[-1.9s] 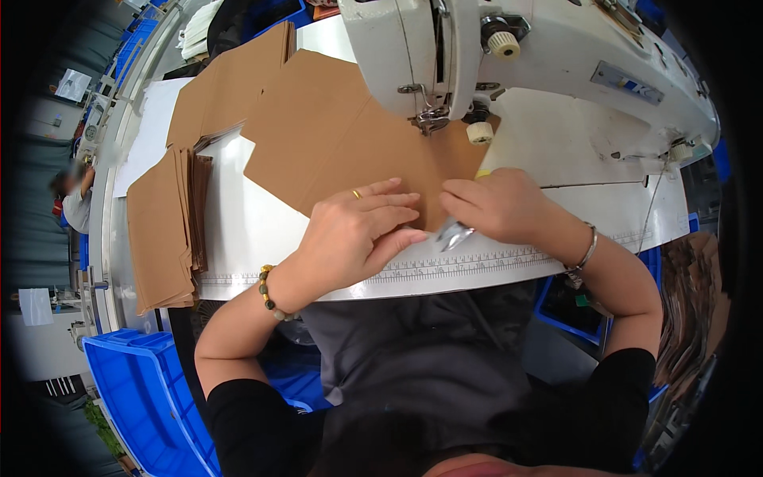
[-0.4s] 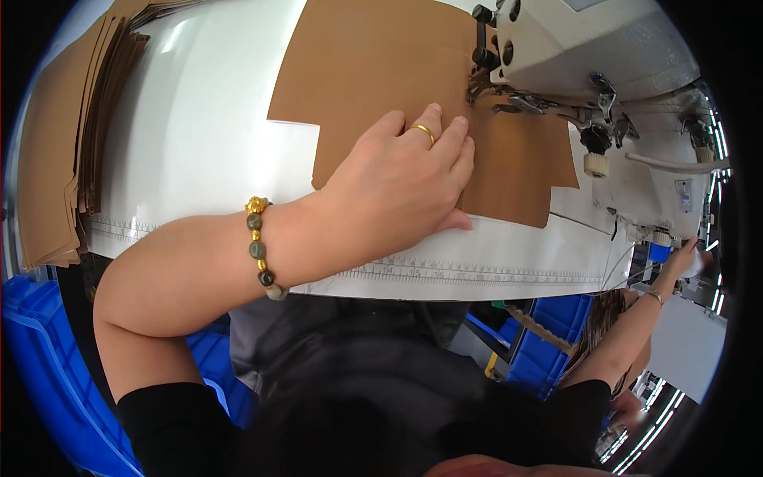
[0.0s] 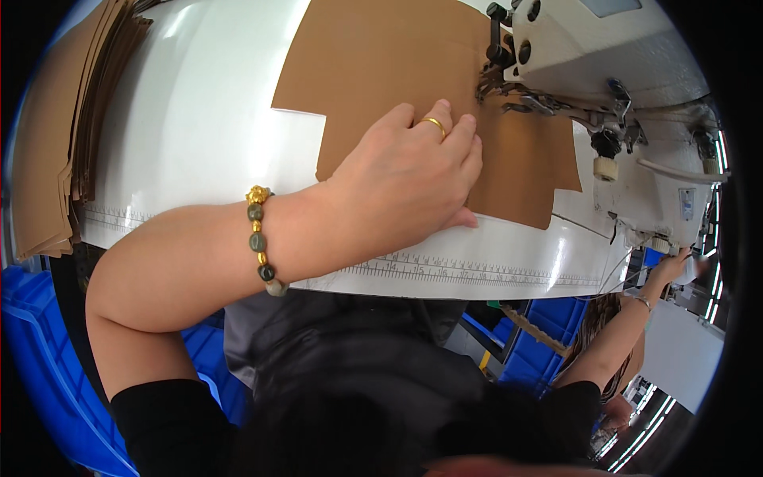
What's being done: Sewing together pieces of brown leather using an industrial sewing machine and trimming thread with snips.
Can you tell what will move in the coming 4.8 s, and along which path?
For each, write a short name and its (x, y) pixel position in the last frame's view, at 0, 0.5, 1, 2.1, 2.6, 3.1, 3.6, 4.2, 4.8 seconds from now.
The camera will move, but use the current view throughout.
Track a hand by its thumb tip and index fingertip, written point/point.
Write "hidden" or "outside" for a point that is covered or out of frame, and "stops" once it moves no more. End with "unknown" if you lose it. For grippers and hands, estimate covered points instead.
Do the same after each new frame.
metal thread snips: hidden hidden (487, 168) (486, 154) (482, 151) (479, 154) (479, 168) (551, 170) (481, 162)
brown leather panel: (423, 105) (428, 94) (483, 119) (482, 121) (481, 116) (482, 113) (487, 112) (499, 111) (404, 155)
left hand: (454, 211)/(464, 142) (449, 206)/(460, 138) (441, 204)/(460, 135) (435, 206)/(460, 134) (438, 206)/(461, 133) (439, 198)/(460, 128) (438, 198)/(459, 126) (442, 196)/(465, 123) (355, 279)/(366, 200)
right hand: (686, 246)/(675, 243) (675, 259)/(669, 248) (495, 157)/(504, 137) (481, 156)/(494, 129) (480, 152)/(497, 129) (478, 155)/(495, 132) (475, 158)/(492, 146) (508, 162)/(511, 151) (479, 181)/(500, 155)

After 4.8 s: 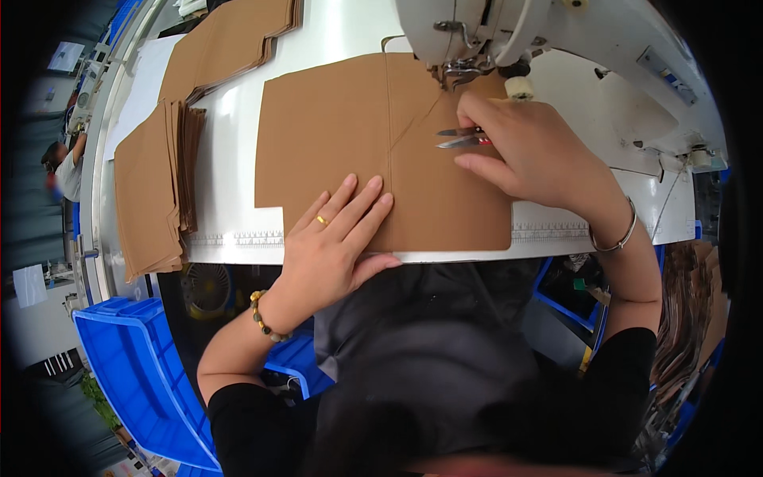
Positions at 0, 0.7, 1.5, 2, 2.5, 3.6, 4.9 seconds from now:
metal thread snips: (465, 138) (424, 152) (387, 188) (398, 168) (408, 162) (408, 160) (400, 198)
brown leather panel: (391, 155) (379, 190) (372, 189) (372, 189) (372, 189) (249, 134) (146, 185)
left hand: (396, 261)/(387, 197) (380, 180)/(366, 172) (361, 175)/(358, 151) (329, 194)/(321, 168) (251, 284)/(243, 283) (156, 161)/(158, 141) (285, 23)/(274, 34)
right hand: (470, 156)/(478, 127) (425, 162)/(436, 140) (403, 196)/(408, 182) (408, 175)/(418, 162) (411, 168)/(422, 156) (410, 168)/(417, 151) (408, 205)/(419, 188)

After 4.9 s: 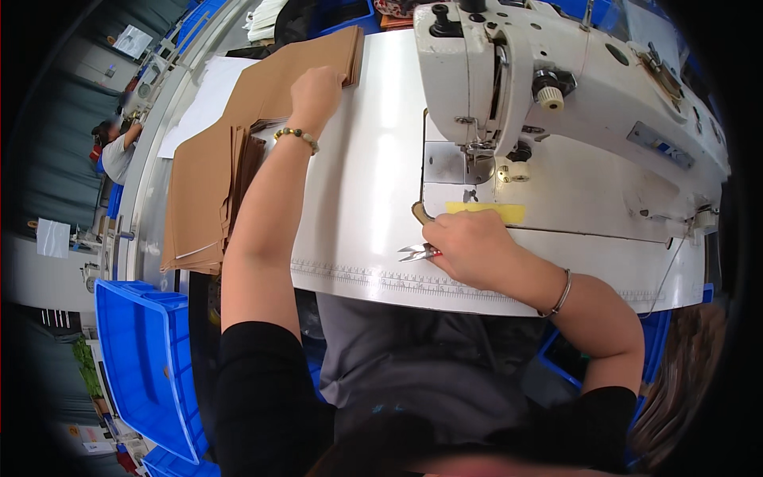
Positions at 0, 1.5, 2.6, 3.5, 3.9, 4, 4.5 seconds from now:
metal thread snips: (420, 252) (564, 232) (583, 209) (603, 206) (624, 220) hidden hidden
brown leather panel: (286, 78) (447, 184) (465, 185) (468, 173) (456, 170) stops
left hand: (341, 77)/(331, 84) (433, 245)/(432, 195) (438, 179)/(437, 160) (465, 243)/(459, 165) (465, 240)/(459, 165) stops
right hand: (426, 258)/(437, 245) (564, 218)/(555, 211) (589, 200)/(576, 191) (604, 193)/(583, 172) (625, 198)/(611, 175) (679, 199)/(679, 185) unknown

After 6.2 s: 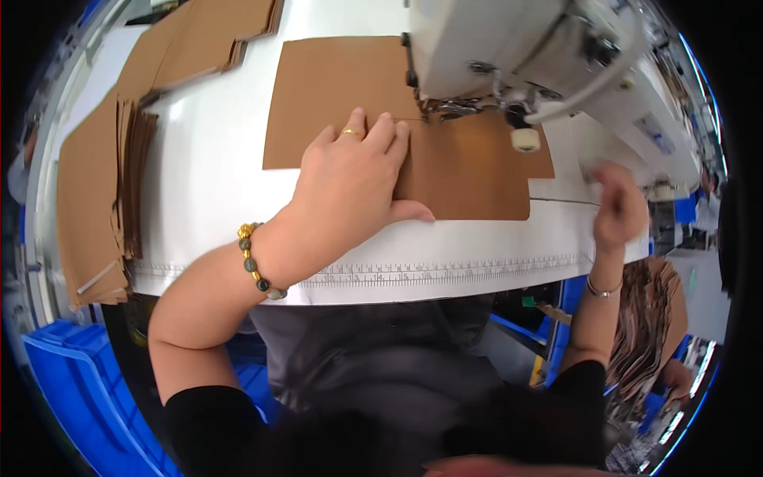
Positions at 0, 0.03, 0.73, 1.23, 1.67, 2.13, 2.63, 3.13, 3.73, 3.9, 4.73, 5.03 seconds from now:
metal thread snips: (581, 202) (581, 202) (438, 202) (429, 205) (429, 202) (431, 197) (460, 158) (470, 165) (396, 189) (390, 201) (379, 210) (378, 211)
brown leather panel: (405, 131) (406, 131) (416, 139) (415, 137) (415, 135) (416, 127) (419, 129) (417, 127) (364, 213) (357, 215) (366, 213) (366, 213)
left hand: (421, 215)/(398, 126) (417, 217)/(395, 128) (406, 218)/(390, 125) (404, 214)/(391, 121) (405, 211)/(393, 118) (408, 202)/(395, 111) (411, 202)/(396, 107) (405, 202)/(385, 111) (333, 273)/(318, 216) (327, 230)/(320, 206) (339, 209)/(331, 201) (341, 209)/(331, 203)
right hand: (614, 187)/(615, 173) (560, 180)/(561, 159) (445, 184)/(431, 154) (431, 198)/(419, 161) (436, 188)/(435, 167) (441, 180)/(436, 163) (454, 159)/(451, 151) (475, 168)/(465, 156) (405, 200)/(410, 181) (400, 212)/(406, 193) (394, 212)/(404, 205) (394, 214)/(402, 205)

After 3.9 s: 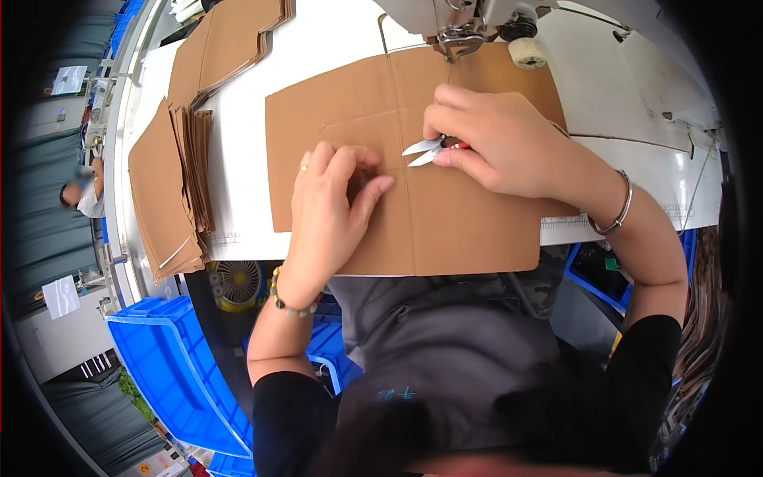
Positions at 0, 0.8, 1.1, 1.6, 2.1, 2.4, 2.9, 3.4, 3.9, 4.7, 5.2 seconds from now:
metal thread snips: (433, 148) (423, 157) (423, 159) (443, 165) (453, 171) (451, 170) (450, 189) (448, 171) (449, 171) (445, 172) (443, 173)
brown leather panel: (405, 165) (412, 162) (412, 162) (397, 180) (402, 188) (398, 184) (331, 153) (156, 176) (178, 175) (165, 184) (168, 193)
left hand: (379, 183)/(368, 160) (386, 161)/(377, 154) (388, 160)/(377, 155) (285, 273)/(274, 270) (274, 271)/(268, 276) (289, 255)/(312, 260) (216, 177)/(226, 163) (110, 252)/(110, 247) (134, 239)/(130, 249) (160, 198)/(156, 174) (232, 154)/(209, 136)
right hand: (445, 157)/(448, 138) (440, 158)/(448, 150) (440, 160)/(446, 151) (443, 180)/(410, 142) (445, 184)/(413, 144) (445, 186)/(412, 143) (443, 201)/(413, 157) (449, 183)/(414, 140) (449, 181)/(415, 137) (445, 184)/(418, 139) (438, 185)/(416, 143)

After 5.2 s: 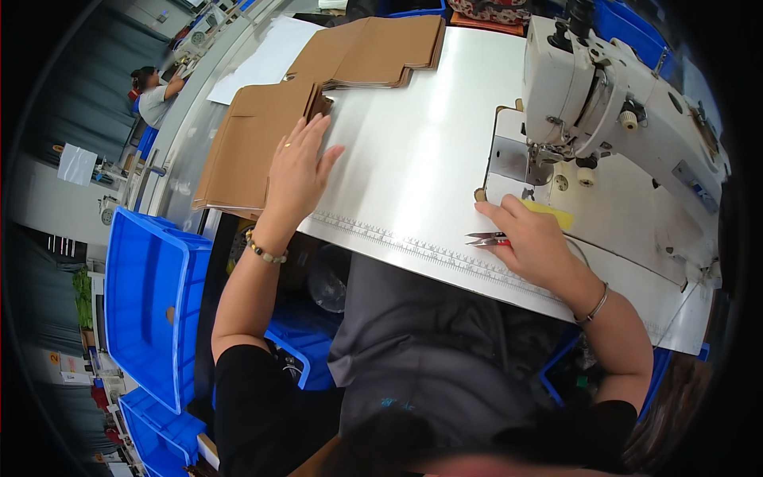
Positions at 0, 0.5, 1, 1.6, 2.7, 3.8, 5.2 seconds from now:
metal thread snips: (491, 240) (479, 246) (475, 247) (474, 246) (487, 252) hidden hidden
brown leather panel: (364, 50) (362, 49) (366, 46) (367, 45) (487, 132) (522, 169) (491, 169)
left hand: (338, 146)/(325, 120) (427, 62)/(416, 64) (420, 59)/(411, 62) (418, 55)/(409, 56) (462, 229)/(464, 220) (516, 246)/(528, 187) (525, 240)/(529, 186)
right hand: (484, 248)/(482, 210) (478, 255)/(480, 219) (479, 257)/(476, 216) (476, 257)/(474, 218) (503, 233)/(506, 227) unknown

